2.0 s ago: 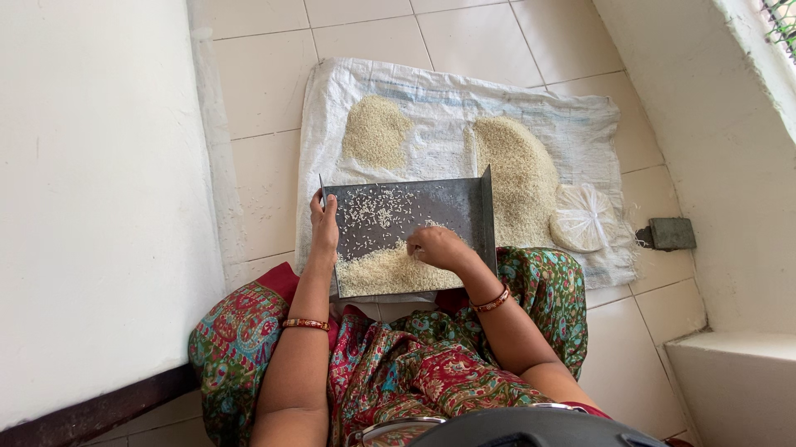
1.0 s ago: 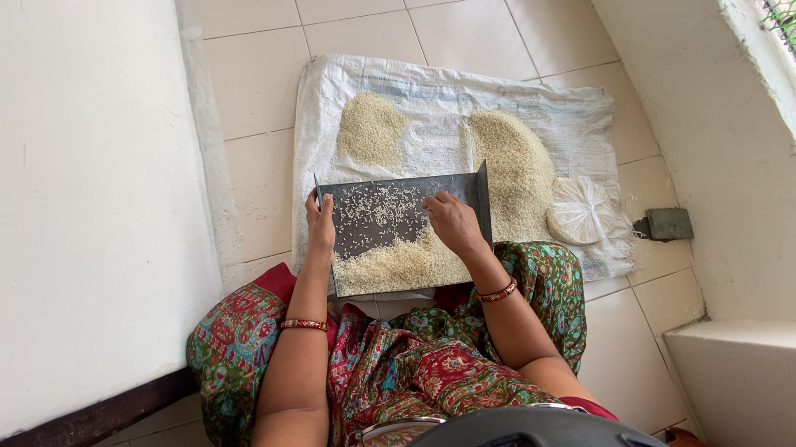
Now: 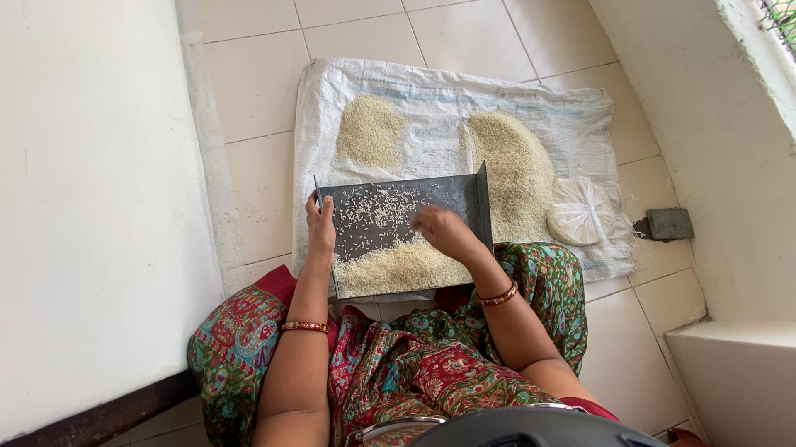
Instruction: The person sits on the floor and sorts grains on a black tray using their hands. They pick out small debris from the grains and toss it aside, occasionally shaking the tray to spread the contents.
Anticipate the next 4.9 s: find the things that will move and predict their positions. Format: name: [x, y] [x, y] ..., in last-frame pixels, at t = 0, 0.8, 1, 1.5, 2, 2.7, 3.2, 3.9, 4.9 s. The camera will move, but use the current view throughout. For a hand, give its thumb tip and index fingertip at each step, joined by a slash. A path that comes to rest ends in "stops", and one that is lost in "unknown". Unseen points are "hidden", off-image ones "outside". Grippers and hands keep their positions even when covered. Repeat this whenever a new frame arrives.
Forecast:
right hand: [418, 225]/[413, 228] [433, 203]/[427, 196] [434, 203]/[429, 197] [445, 208]/[438, 207] [440, 220]/[432, 225] [441, 213]/[424, 210] [442, 217]/[419, 206] [446, 220]/[445, 215] [442, 203]/[428, 198]

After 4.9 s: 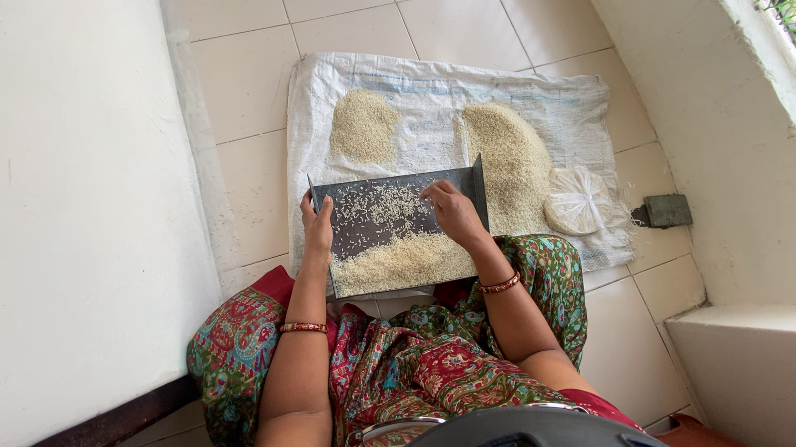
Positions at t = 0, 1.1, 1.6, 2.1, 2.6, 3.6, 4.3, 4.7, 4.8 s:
left hand: [328, 197]/[312, 191] [331, 200]/[314, 193] [332, 200]/[315, 192] [334, 200]/[313, 193] [335, 201]/[315, 193] [304, 201]/[321, 192] [311, 198]/[320, 194] stops
right hand: [436, 201]/[422, 196] [425, 228]/[410, 232] [419, 223]/[408, 222] [435, 200]/[414, 190] [422, 188]/[412, 184] [350, 193]/[348, 193] [378, 196]/[379, 200] [379, 198]/[383, 200] [383, 198]/[387, 199]

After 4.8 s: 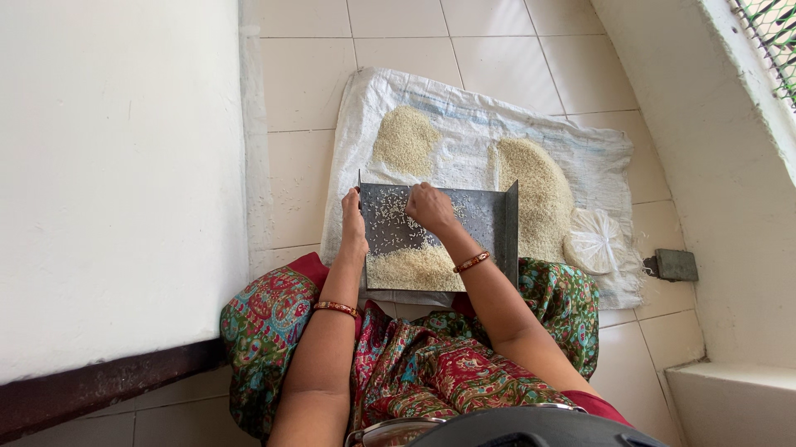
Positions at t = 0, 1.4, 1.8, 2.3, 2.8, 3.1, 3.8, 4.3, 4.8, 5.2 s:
right hand: [417, 201]/[420, 203] [394, 234]/[392, 232] [428, 230]/[419, 233] [427, 225]/[412, 221] [402, 222]/[393, 210] [368, 253]/[367, 242] [458, 236]/[457, 240] [431, 210]/[420, 208] [419, 237]/[412, 239] [435, 253]/[438, 253]

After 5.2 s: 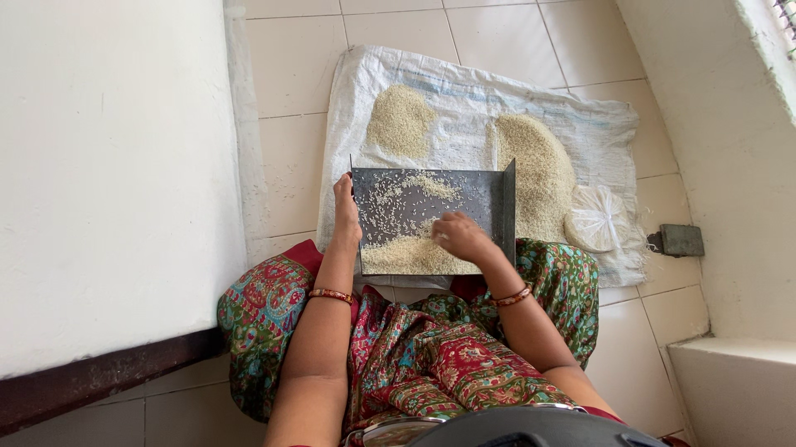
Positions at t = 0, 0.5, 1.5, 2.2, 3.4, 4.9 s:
right hand: [433, 239]/[436, 239] [452, 207]/[444, 201] [445, 214]/[441, 212] [434, 249]/[435, 252] [448, 215]/[434, 212] [458, 205]/[450, 195]

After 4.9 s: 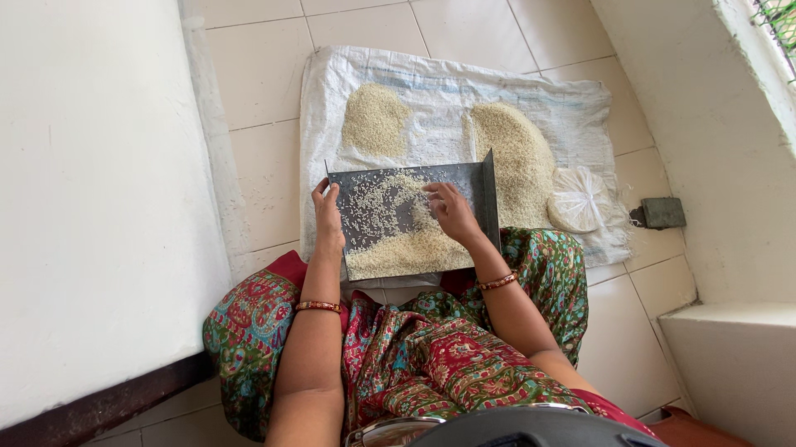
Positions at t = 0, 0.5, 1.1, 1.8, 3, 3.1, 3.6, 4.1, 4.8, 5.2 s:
right hand: [438, 203]/[429, 192] [449, 204]/[438, 199] [429, 210]/[426, 204] [493, 188]/[493, 190] [459, 211]/[446, 201] [431, 211]/[421, 206] [442, 221]/[440, 224] [454, 197]/[445, 189] [459, 204]/[450, 200] [450, 205]/[437, 200]

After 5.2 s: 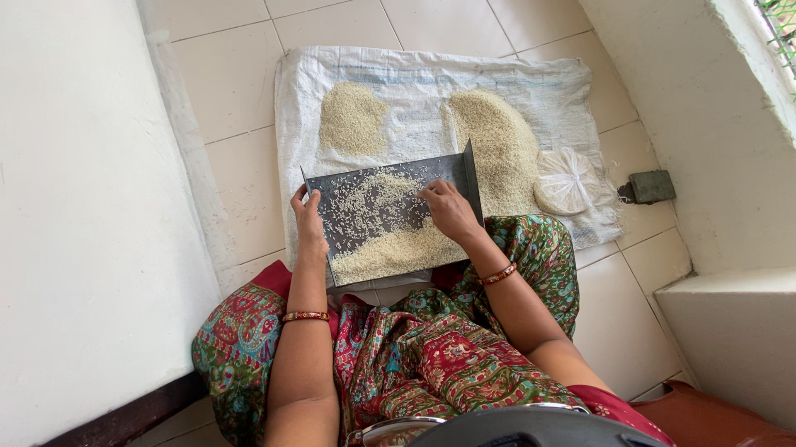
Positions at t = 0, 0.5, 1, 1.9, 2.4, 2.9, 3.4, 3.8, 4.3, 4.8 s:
right hand: [433, 199]/[420, 195] [429, 197]/[418, 193] [428, 197]/[412, 196] [411, 200]/[417, 199] [425, 201]/[421, 199] [344, 226]/[334, 219] [433, 189]/[431, 175] [395, 191]/[385, 181] [417, 200]/[410, 198] [421, 201]/[407, 201]

